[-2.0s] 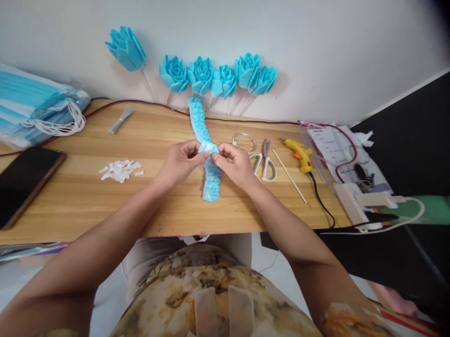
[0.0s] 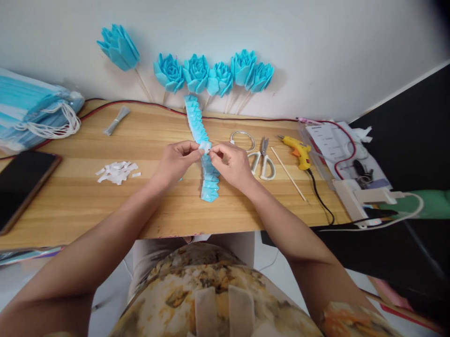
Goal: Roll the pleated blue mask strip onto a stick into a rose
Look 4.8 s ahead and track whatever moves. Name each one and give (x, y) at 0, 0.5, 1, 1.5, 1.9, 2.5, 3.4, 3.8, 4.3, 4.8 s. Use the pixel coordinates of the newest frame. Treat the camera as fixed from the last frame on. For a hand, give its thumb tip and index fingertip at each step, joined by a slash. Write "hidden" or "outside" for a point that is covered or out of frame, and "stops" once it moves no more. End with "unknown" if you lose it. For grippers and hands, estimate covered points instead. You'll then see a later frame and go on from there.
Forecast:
small white tape backing strip: hidden hidden hidden hidden hidden hidden (190, 140) (114, 160) hidden hidden
left hand: (212, 152)/(202, 157) (204, 150)/(196, 157) (212, 157)/(204, 159) (206, 153)/(200, 157) (203, 148)/(200, 152) (204, 154)/(205, 154) (183, 141)/(187, 145) (108, 155)/(114, 167) (155, 146)/(159, 140) (208, 153)/(200, 156)
right hand: (211, 154)/(211, 160) (216, 146)/(214, 140) (210, 156)/(204, 143) (210, 153)/(211, 157) (212, 150)/(213, 154) (211, 153)/(212, 157) (214, 149)/(216, 153) (209, 153)/(211, 157) (206, 157)/(208, 160) (214, 149)/(208, 154)

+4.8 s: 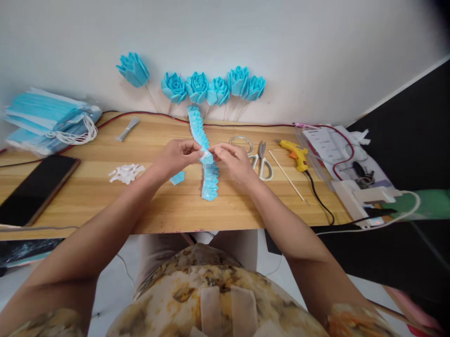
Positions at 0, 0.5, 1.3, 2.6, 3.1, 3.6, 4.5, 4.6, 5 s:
left hand: (207, 154)/(200, 157) (202, 155)/(197, 160) (201, 156)/(204, 160) (195, 150)/(198, 158) (208, 155)/(196, 161) (202, 157)/(197, 162) (196, 147)/(194, 154) (200, 152)/(198, 158) (202, 156)/(204, 159)
right hand: (212, 150)/(207, 155) (205, 159)/(204, 162) (209, 157)/(208, 163) (210, 157)/(209, 162) (207, 154)/(208, 161) (208, 158)/(209, 163) stops

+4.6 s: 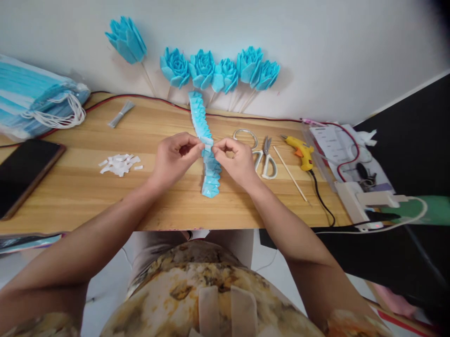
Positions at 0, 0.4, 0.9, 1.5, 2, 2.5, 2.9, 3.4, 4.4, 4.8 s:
right hand: (214, 149)/(213, 155) (213, 152)/(211, 158) (213, 153)/(210, 159) (213, 154)/(211, 159) (213, 154)/(210, 160) (214, 154)/(212, 159) (213, 150)/(214, 156) (211, 152)/(217, 157) (221, 143)/(218, 139) (211, 149)/(211, 155)

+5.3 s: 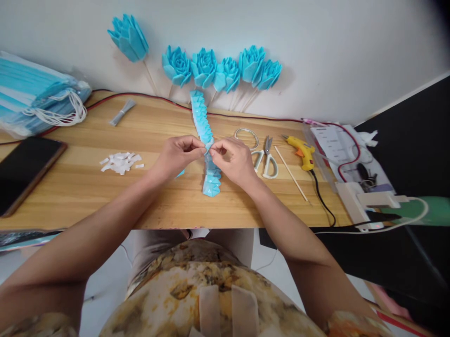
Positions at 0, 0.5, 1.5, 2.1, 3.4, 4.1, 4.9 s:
folded blue mask petal: (208, 149) (208, 149) (207, 148) (208, 148) (207, 146) (193, 129) (115, 74)
small white tape backing strip: hidden hidden hidden hidden hidden (209, 143) (150, 156)
left hand: (208, 151)/(204, 153) (207, 151)/(203, 153) (206, 150)/(202, 152) (207, 151)/(202, 154) (206, 149)/(201, 153) (185, 129)/(182, 135) (118, 84)/(107, 101)
right hand: (212, 151)/(213, 157) (213, 152)/(213, 158) (211, 152)/(211, 155) (214, 153)/(211, 157) (211, 151)/(209, 155) (215, 147)/(213, 152) (155, 149)/(150, 153)

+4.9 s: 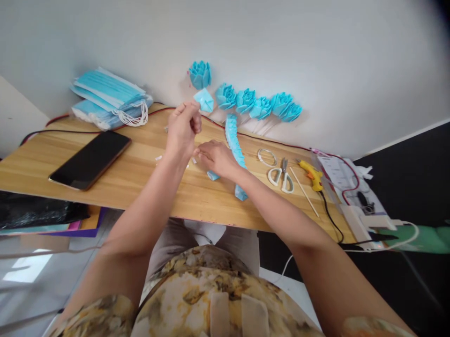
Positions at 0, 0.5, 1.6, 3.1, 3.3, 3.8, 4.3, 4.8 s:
folded blue mask petal: (204, 100) (247, 145) (252, 191) (242, 202) stops
left hand: (199, 105)/(195, 116) (246, 144)/(236, 149) (243, 150)/(247, 152) (237, 197)/(236, 201) (236, 195)/(236, 198) (235, 194)/(234, 197) (231, 194)/(229, 199) (230, 196)/(235, 195)
right hand: (202, 154)/(195, 157) (261, 149)/(256, 138) (258, 189)/(256, 190) (247, 202)/(245, 202) (249, 202)/(248, 205) (248, 199)/(243, 203) (249, 199)/(242, 201) (259, 202)/(246, 197)

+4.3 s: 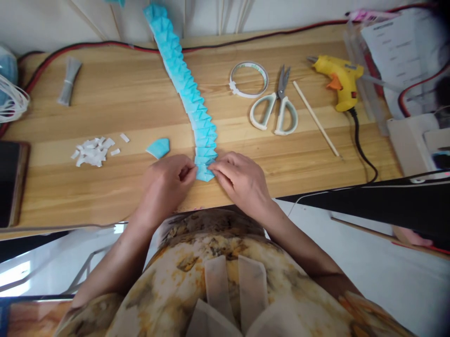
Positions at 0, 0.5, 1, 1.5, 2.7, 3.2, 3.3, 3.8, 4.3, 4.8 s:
folded blue mask petal: (159, 148) (159, 148) (159, 148) (159, 148) (159, 148) (159, 148) (161, 148) (184, 122) (187, 83) (191, 99)
left hand: (191, 169)/(191, 176) (186, 174)/(197, 167) (187, 175)/(200, 171) (186, 175)/(201, 172) (186, 175)/(201, 175) (156, 168)/(166, 165) (157, 159)/(161, 153) (166, 122)/(172, 138) (168, 36)/(175, 78) (194, 89)/(182, 103)
right hand: (215, 169)/(209, 172) (228, 169)/(210, 169) (222, 169)/(204, 168) (229, 177)/(213, 175) (231, 171)/(212, 168) (234, 172)/(219, 172) (234, 170)/(219, 172) (216, 121)/(203, 112) (183, 78)/(184, 68) (196, 79)/(190, 84)

